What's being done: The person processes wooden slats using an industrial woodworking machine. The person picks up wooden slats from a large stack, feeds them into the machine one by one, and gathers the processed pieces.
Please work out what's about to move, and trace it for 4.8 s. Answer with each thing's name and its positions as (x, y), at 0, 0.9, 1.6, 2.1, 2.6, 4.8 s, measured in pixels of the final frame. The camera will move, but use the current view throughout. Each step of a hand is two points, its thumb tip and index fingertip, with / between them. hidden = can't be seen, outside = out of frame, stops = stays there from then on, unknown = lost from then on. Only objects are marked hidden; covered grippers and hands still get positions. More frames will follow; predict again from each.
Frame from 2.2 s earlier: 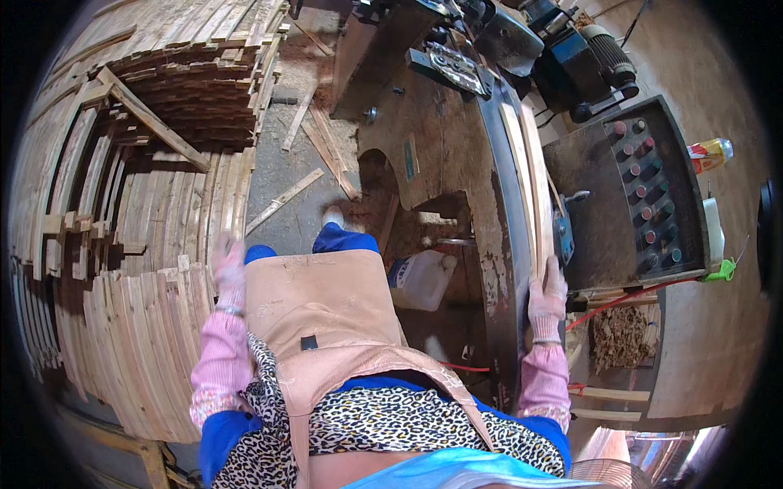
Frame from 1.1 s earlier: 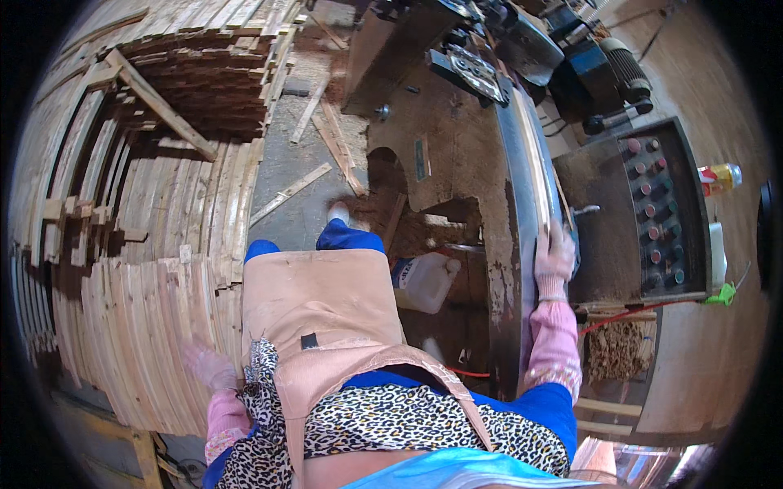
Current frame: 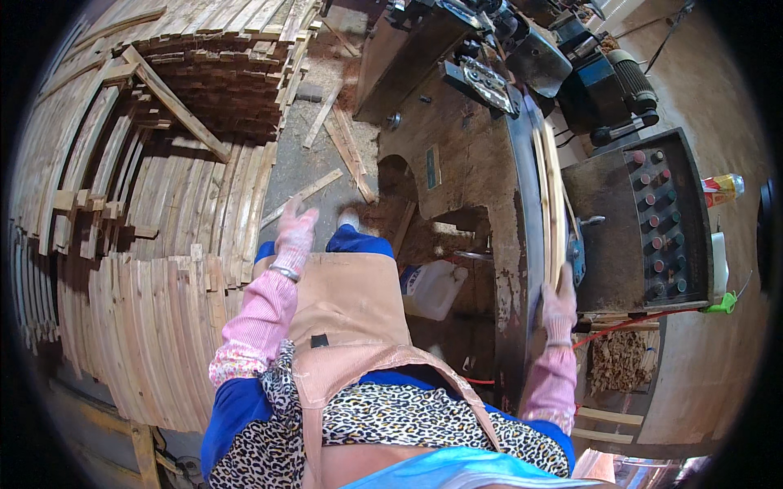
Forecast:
wooden slat: (555, 202) (544, 189) (525, 146) (525, 146) (525, 146) hidden
wooden slat: hidden hidden (226, 176) (539, 184) (561, 91) (537, 122)
left hand: (315, 211)/(298, 195) (213, 349)/(187, 323) (226, 164)/(218, 149) (330, 163)/(317, 148) (247, 239)/(229, 227) (218, 265)/(193, 253)
right hand: (546, 275)/(567, 255) (549, 282)/(559, 270) (483, 155)/(483, 138) (531, 279)/(552, 251) (549, 150)/(564, 141) (547, 143)/(563, 135)

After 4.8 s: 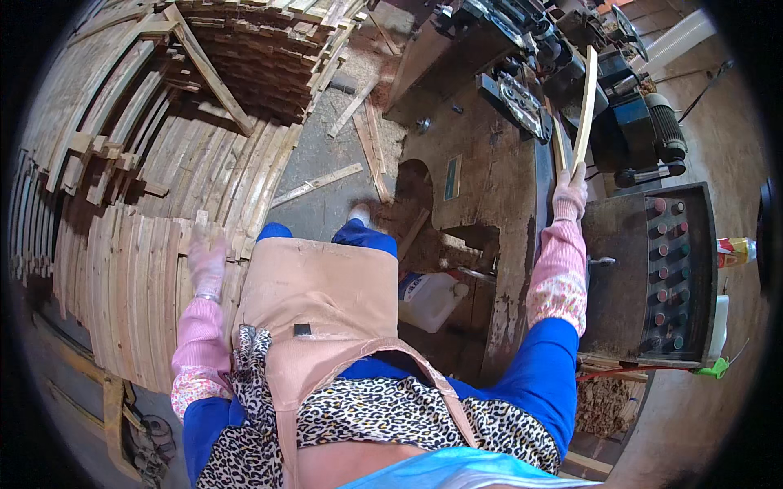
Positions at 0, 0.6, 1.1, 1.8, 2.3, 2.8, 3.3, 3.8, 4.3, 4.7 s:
wooden slat: (586, 112) (559, 178) (550, 149) (550, 149) hidden hidden hidden hidden hidden hidden
wooden slat: hidden hidden (293, 113) (593, 142) (557, 200) (559, 164) (544, 153) (544, 153) hidden hidden
wooden slat: hidden hidden hidden hidden hidden (169, 226) (433, 91) (583, 168) (564, 172) (556, 188)
left hand: (218, 241)/(194, 225) (175, 309)/(159, 290) (308, 78)/(300, 67) (286, 198)/(281, 194) (160, 295)/(147, 276) (170, 273)/(152, 256) (451, 106)/(417, 76) (273, 208)/(269, 207) (142, 283)/(124, 280) (155, 313)/(136, 304)
right hand: (566, 169)/(583, 164) (559, 243)/(569, 235) (410, 212)/(418, 160) (568, 210)/(587, 198) (552, 285)/(564, 276) (564, 211)/(574, 201) (445, 219)/(479, 172) (560, 247)/(582, 232) (554, 249)/(569, 235) (558, 257)/(575, 245)

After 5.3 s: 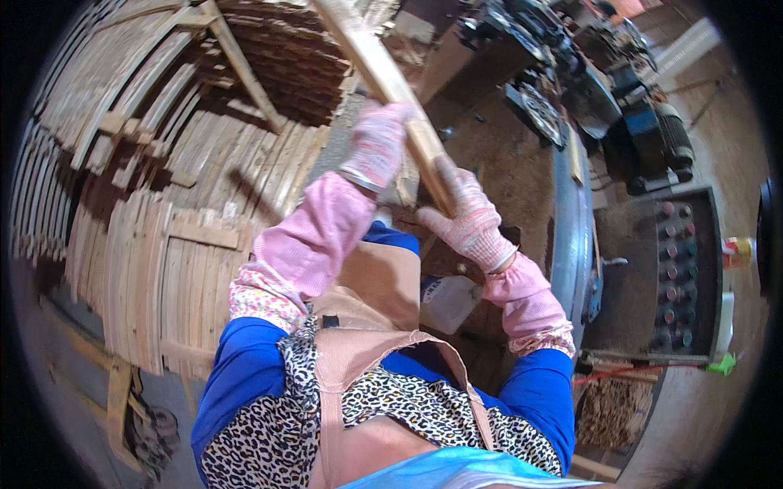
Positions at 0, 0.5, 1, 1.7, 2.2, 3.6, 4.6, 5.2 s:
wooden slat: (398, 98) (588, 200) (599, 160) (574, 187) (576, 154) hidden hidden hidden
pair of wooden slats: hidden hidden hidden (308, 185) (448, 132) (575, 228) (579, 176) (579, 176)
bundle of wooden slats: hidden hidden hidden hidden hidden (186, 309) (291, 145) (397, 195)
left hand: (408, 101)/(402, 97) (287, 213)/(283, 207) (213, 245)/(209, 227) (323, 198)/(313, 172) (382, 21)/(391, 18) (196, 338)/(181, 303) (279, 143)/(307, 130) (398, 168)/(408, 161)
right hand: (428, 211)/(444, 161) (569, 283)/(589, 265) (583, 225)/(594, 219) (579, 229)/(589, 220) (466, 241)/(491, 192) (579, 301)/(592, 291) (325, 208)/(329, 183) (592, 264)/(597, 258)

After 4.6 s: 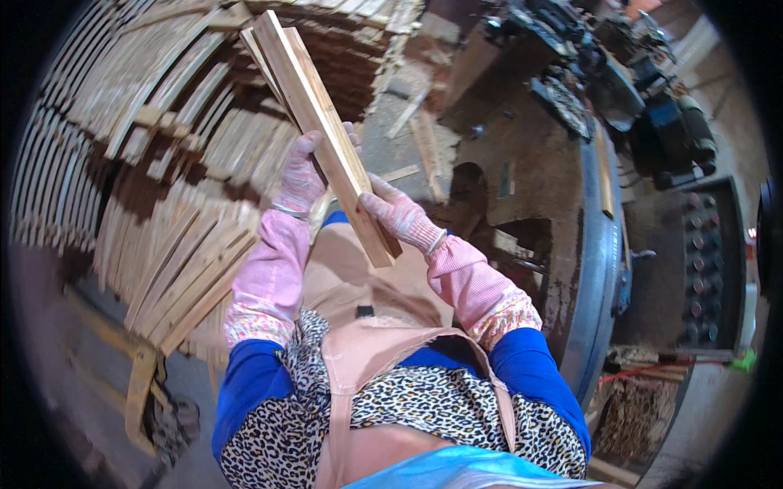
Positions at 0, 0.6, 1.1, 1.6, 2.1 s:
bundle of wooden slats: (324, 141) (429, 188) (368, 191) (320, 230) (340, 201)
wooden slat: hidden (629, 201) (609, 199) (602, 289) (604, 180)
left hand: (315, 133)/(341, 122) (430, 158)/(440, 153) (376, 172)/(382, 165) (325, 202)/(335, 207) (351, 186)/(361, 189)
right hand: (361, 196)/(363, 174) (621, 250)/(625, 245) (607, 230)/(617, 227) (588, 340)/(602, 332) (602, 229)/(606, 226)

